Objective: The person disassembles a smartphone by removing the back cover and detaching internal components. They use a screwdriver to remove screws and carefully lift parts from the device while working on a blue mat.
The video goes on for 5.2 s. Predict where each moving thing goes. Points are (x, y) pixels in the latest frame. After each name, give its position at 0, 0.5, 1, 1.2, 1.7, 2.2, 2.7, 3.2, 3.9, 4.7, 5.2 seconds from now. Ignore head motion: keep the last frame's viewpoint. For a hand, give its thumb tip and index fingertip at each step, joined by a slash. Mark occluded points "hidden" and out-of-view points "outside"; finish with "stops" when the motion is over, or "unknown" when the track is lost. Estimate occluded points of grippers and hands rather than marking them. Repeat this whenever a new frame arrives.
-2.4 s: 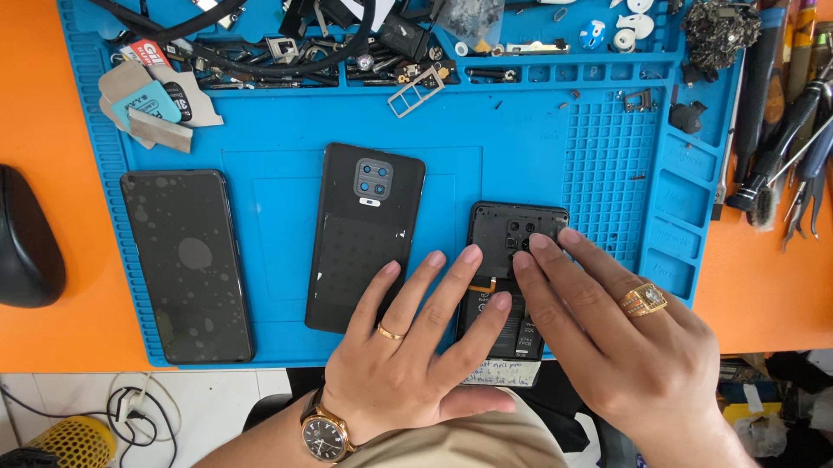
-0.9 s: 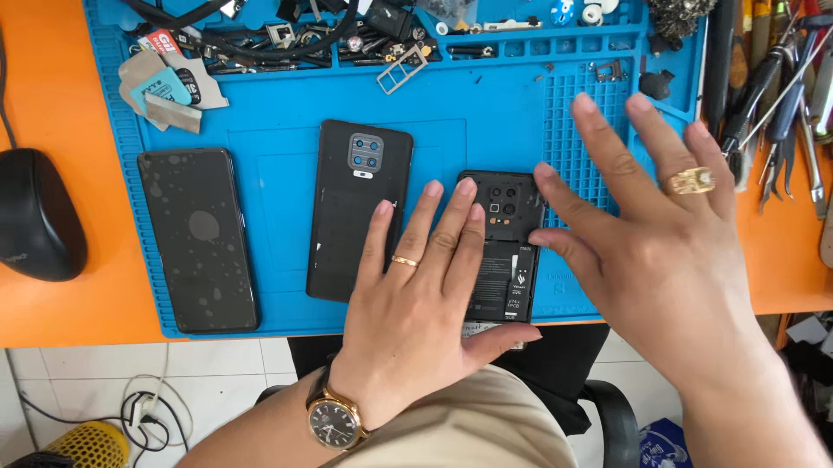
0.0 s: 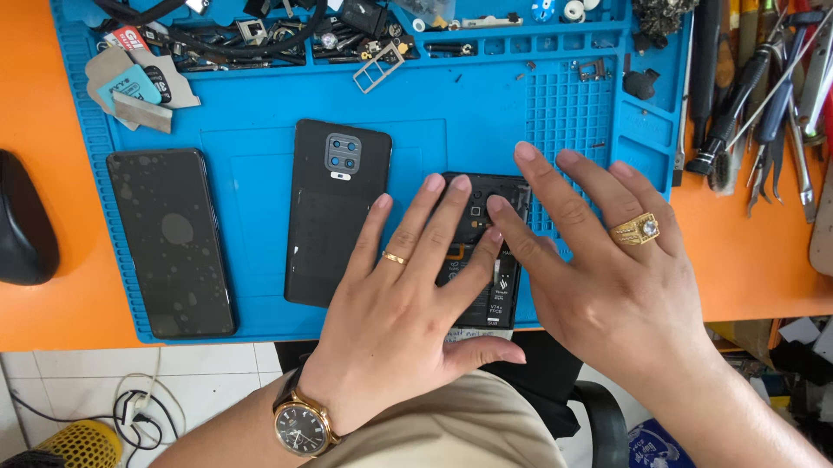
left hand: (530, 354)/(501, 228) (539, 353)/(499, 240) (555, 353)/(501, 242) (528, 333)/(501, 228) (476, 241)/(472, 167) (467, 245)/(464, 169) (470, 246)/(461, 203) (462, 246)/(459, 202) (463, 241)/(447, 204) (445, 259)/(454, 198) (439, 284)/(452, 224)
right hand: (530, 236)/(497, 209) (531, 245)/(491, 203) (554, 222)/(512, 191) (520, 244)/(515, 196) (500, 260)/(502, 194) (522, 260)/(511, 203) (508, 267)/(507, 212) (513, 261)/(507, 217) (508, 267)/(506, 226) (523, 282)/(505, 226) (538, 254)/(512, 224)

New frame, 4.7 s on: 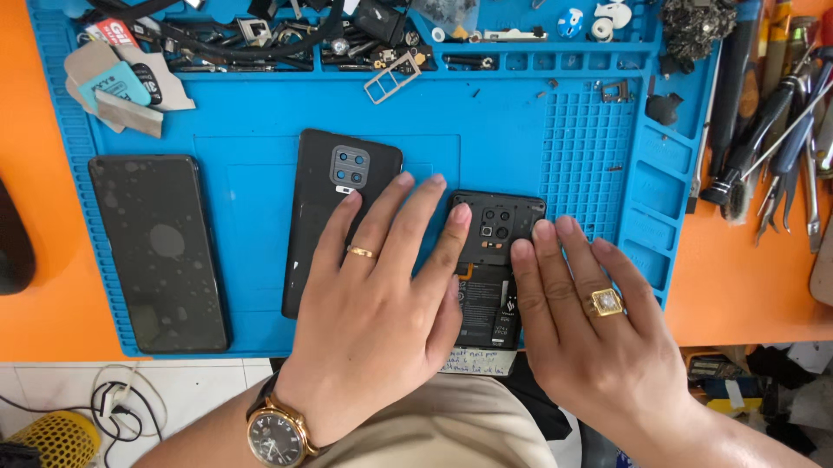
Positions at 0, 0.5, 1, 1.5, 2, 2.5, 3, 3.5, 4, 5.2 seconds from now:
opened black smartphone with exposed battery: (489, 282) (493, 286) (498, 280) (496, 285) (495, 276) (495, 277) outside outside outside outside
left hand: (454, 281)/(466, 218) (446, 306)/(462, 244) (462, 304)/(468, 238) (470, 301)/(454, 270) (503, 329)/(443, 232) (498, 330)/(445, 239) outside/(518, 448) outside outside outside
right hand: (534, 307)/(516, 247) (551, 281)/(526, 247) (593, 266)/(540, 236) (542, 209)/(586, 210) (543, 217)/(562, 191) (536, 251)/(538, 189) (548, 443)/(555, 376) outside/(492, 461) outside outside

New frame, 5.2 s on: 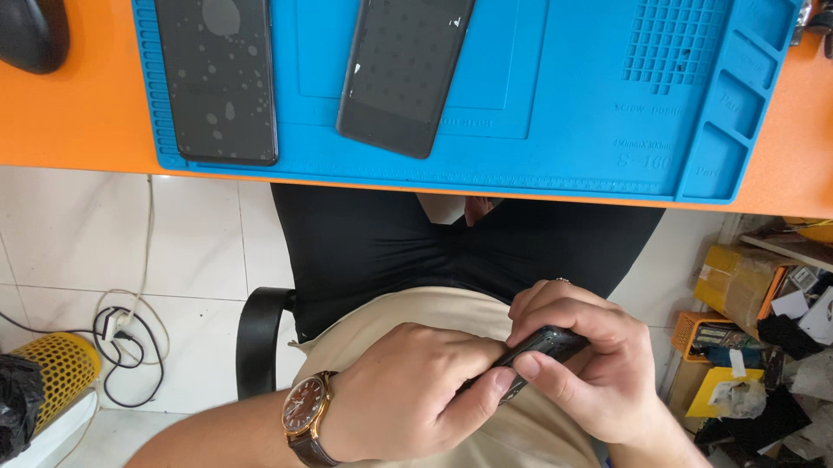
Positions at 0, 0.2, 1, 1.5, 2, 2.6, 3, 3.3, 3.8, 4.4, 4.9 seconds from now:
opened black smartphone with exposed battery: (536, 351) (534, 349) (541, 347) (514, 336) (525, 337) (500, 340) (511, 363) (518, 374) (509, 347) (501, 353) (497, 348)
left hand: (505, 375)/(471, 391) (505, 372)/(473, 388) (502, 369)/(472, 382) (483, 309)/(446, 341) (506, 314)/(468, 339) (484, 265)/(468, 301) (493, 316)/(486, 338) (497, 335)/(491, 354) (499, 284)/(481, 315) (493, 312)/(477, 318) (482, 316)/(488, 310)
right hand: (520, 357)/(515, 344) (527, 352)/(515, 341) (522, 356)/(521, 335) (563, 335)/(555, 362) (546, 331)/(526, 333) (522, 337)/(540, 355) (562, 363)/(551, 370) (569, 372)/(550, 375) (569, 305)/(569, 344) (541, 343)/(541, 341) (528, 339)/(536, 337)

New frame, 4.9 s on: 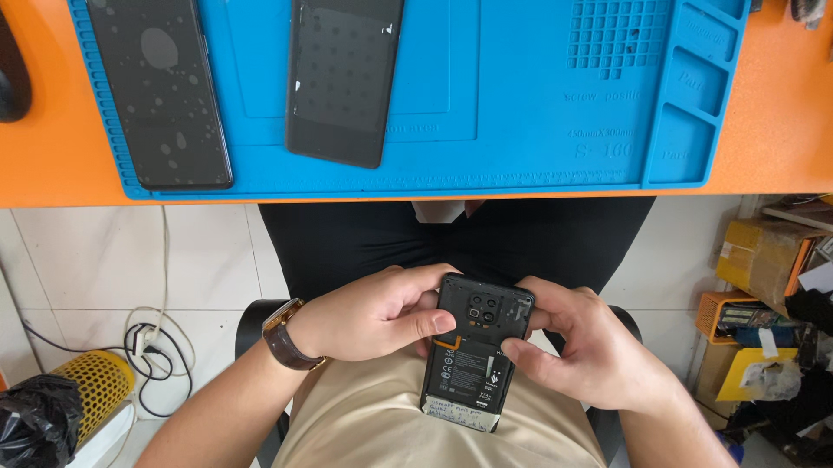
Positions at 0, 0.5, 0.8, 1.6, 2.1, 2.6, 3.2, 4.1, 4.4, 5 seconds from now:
opened black smartphone with exposed battery: (475, 351) (481, 365) (478, 370) (480, 373) (443, 355) (473, 344) (471, 354) (490, 357) (492, 357) (484, 173)
left hand: (454, 320)/(465, 312) (457, 352)/(485, 322) (453, 353)/(460, 335) (444, 362)/(457, 342) (450, 346)/(441, 321) (432, 340)/(437, 300) (432, 334)/(440, 292) (455, 350)/(475, 314) (460, 353)/(478, 315) (463, 123)/(471, 111)
right hand: (508, 340)/(517, 337) (533, 331)/(524, 348) (530, 349)/(515, 358) (523, 379)/(500, 369) (473, 388)/(462, 336) (513, 356)/(504, 341) (512, 332)/(528, 350) (552, 341)/(517, 330) (554, 338)/(520, 328) outside/(812, 11)

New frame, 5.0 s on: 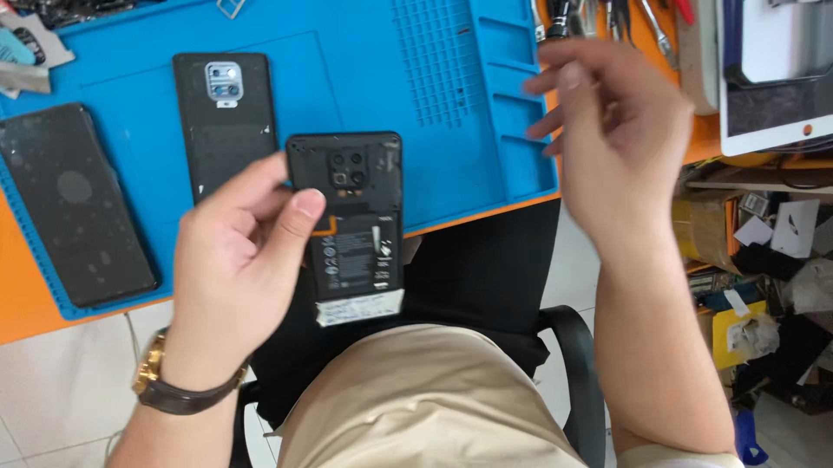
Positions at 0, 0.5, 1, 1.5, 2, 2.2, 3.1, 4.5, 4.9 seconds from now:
opened black smartphone with exposed battery: (351, 227) (363, 187) (380, 177) (385, 178) (388, 183) (384, 181) (386, 174) stops
black precision screwdriver: (560, 13) (560, 13) (560, 13) (560, 13) (565, 8) outside (567, 51) (455, 164) (450, 168)
left hand: (318, 194)/(329, 182) (343, 138)/(332, 117) (427, 207)/(326, 116) (406, 223)/(415, 157) (426, 228)/(423, 168) (432, 230)/(420, 168) (441, 244)/(419, 178) (434, 244)/(417, 178) (433, 243)/(415, 181)
right hand: (575, 78)/(541, 64) (696, 26)/outside (627, 3)/(657, 9) (637, 19)/outside outside outside (530, 42)/(534, 54) (431, 164)/(438, 153) (416, 171)/(425, 157)

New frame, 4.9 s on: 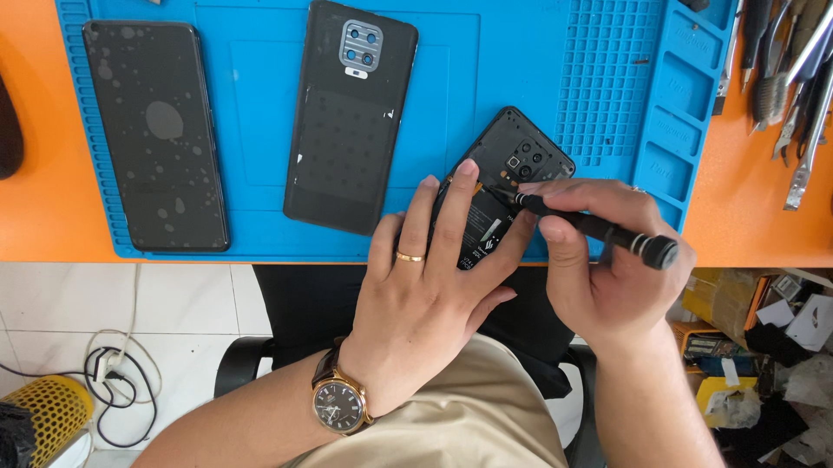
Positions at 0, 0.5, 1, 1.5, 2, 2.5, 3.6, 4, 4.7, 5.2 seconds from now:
opened black smartphone with exposed battery: (498, 191) (498, 195) (499, 201) (487, 202) (507, 209) (475, 209) (501, 202) stops
black precision screwdriver: (588, 225) (508, 194) (507, 191) (506, 188) (773, 266) outside (639, 270) (624, 261) (625, 267) (626, 269)
left hand: (514, 278)/(528, 216) (507, 292)/(529, 220) (502, 294)/(520, 219) (502, 297)/(526, 221) (533, 298)/(554, 220) (521, 306)/(525, 218) (545, 288)/(536, 249) (515, 276)/(510, 253) (504, 262)/(500, 252) (509, 263)/(494, 257)
right hand: (551, 218)/(560, 202) (531, 185)/(568, 211) (526, 204)/(583, 187) (559, 209)/(576, 209) (688, 236)/(713, 232) outside (654, 279)/(622, 254) (645, 266)/(618, 247) (644, 277)/(619, 252) (639, 277)/(622, 254)

